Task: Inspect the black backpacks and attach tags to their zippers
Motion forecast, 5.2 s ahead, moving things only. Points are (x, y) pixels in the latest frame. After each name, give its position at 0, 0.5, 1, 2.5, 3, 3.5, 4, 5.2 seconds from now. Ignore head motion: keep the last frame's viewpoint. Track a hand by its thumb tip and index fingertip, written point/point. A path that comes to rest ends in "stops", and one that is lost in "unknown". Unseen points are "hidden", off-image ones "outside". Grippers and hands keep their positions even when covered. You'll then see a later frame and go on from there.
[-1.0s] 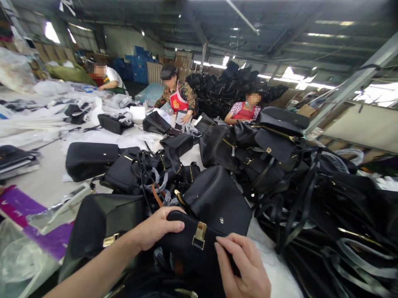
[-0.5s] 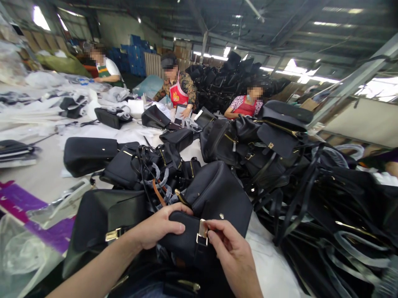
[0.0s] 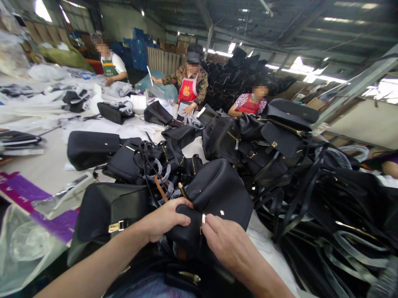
black backpack with gold buckle: (210, 212) (212, 213) (210, 211) (209, 218) (209, 218) (210, 221) (209, 218) (213, 216)
left hand: (189, 224)/(193, 210) (190, 226)/(192, 210) (189, 226)/(193, 211) (183, 238)/(194, 232) (181, 242)/(195, 234) (185, 247)/(200, 236) (186, 243)/(198, 231) (189, 227)/(182, 244)
right hand: (208, 228)/(205, 239) (222, 210)/(219, 219) (206, 226)/(201, 232) (201, 237)/(205, 238) (201, 247)/(193, 253) (203, 246)/(196, 254) (214, 238)/(207, 225) (211, 259)/(204, 253)

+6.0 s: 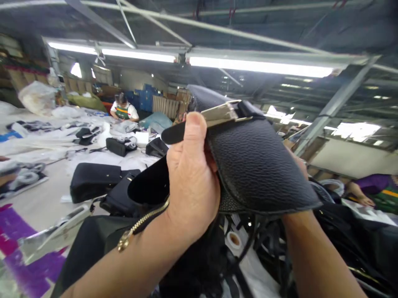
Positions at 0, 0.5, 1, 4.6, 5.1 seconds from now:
black backpack with gold buckle: (233, 186) (192, 231) (189, 237) (198, 237) (191, 219)
left hand: (186, 123)/(222, 139) (179, 252)/(192, 254) (179, 240)/(188, 264) (219, 170)/(231, 192) (208, 137)/(210, 152)
right hand: (262, 146)/(255, 130) (194, 255)/(201, 220) (197, 271)/(190, 249) unknown

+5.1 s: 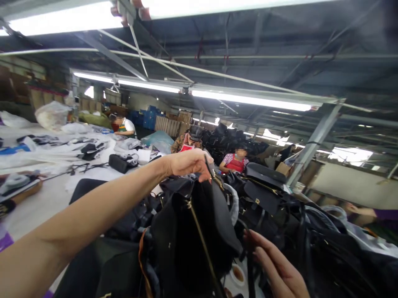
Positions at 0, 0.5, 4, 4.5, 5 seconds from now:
black backpack with gold buckle: (196, 236) (197, 234) (176, 260) (174, 274) (174, 274)
left hand: (210, 162)/(212, 175) (216, 159)/(215, 164) (179, 272)/(181, 278) (179, 284)/(180, 296) (178, 289)/outside
right hand: (259, 249)/(252, 232) (224, 229)/(217, 191) unknown

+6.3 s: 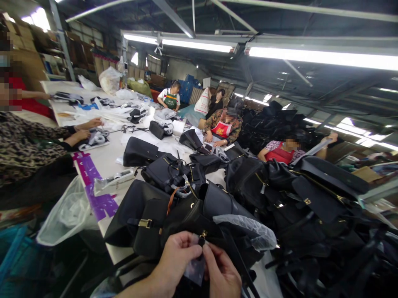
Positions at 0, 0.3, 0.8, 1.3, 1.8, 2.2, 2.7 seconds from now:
small translucent plastic zipper tag: (195, 268) (198, 265) (194, 266) (192, 269) (193, 272) (190, 273) (190, 278)
left hand: (206, 248)/(199, 248) (208, 247)/(202, 246) (203, 249)/(196, 247) (200, 242)/(195, 248) (194, 263)/(198, 255) (201, 260)/(200, 253) (204, 258)/(204, 254)
right hand: (205, 244)/(204, 245) (210, 244)/(205, 242) (204, 244)/(199, 246) (204, 242)/(198, 246) (203, 247)/(198, 250) (201, 249)/(197, 253) (199, 253)/(195, 253)

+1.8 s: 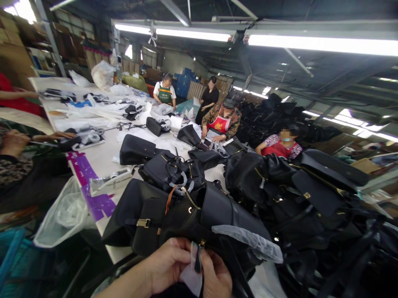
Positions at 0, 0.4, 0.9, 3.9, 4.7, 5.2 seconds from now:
small translucent plastic zipper tag: (192, 273) (189, 276) (188, 279) (204, 247) stops
left hand: (193, 265)/(196, 256) (200, 262)/(199, 254) (203, 259)/(202, 255) (211, 242)/(205, 252) (203, 245)/(205, 252) (204, 245)/(206, 253)
right hand: (202, 247)/(197, 250) (199, 250)/(196, 253) (197, 254)/(194, 253) (213, 265)/(210, 279) (206, 246)/(205, 260) (206, 247)/(204, 259)

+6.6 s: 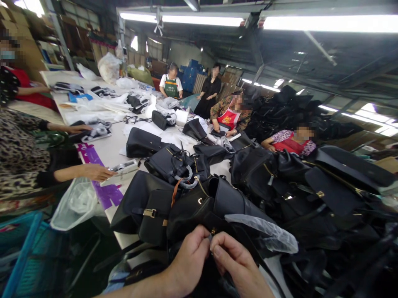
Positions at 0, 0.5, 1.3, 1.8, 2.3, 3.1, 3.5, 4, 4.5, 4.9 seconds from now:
small translucent plastic zipper tag: (210, 240) (210, 239) (212, 239) (211, 241) (209, 239) (211, 237) (211, 240) (206, 245) (204, 253) (204, 251)
left hand: (211, 238)/(212, 247) (211, 238)/(211, 246) (211, 239)/(212, 248) (211, 232)/(208, 246) (209, 233)/(205, 247) (212, 235)/(208, 250) (213, 234)/(209, 249) (209, 230)/(209, 251) (212, 234)/(214, 248) (215, 237)/(213, 247)
right hand: (214, 246)/(216, 260) (221, 245)/(215, 245) (217, 266)/(218, 242) (220, 274)/(218, 253) (232, 270)/(220, 270) (220, 270)/(220, 250) (220, 270)/(223, 249) (221, 272)/(225, 247) (219, 266)/(226, 244) (223, 271)/(237, 255)

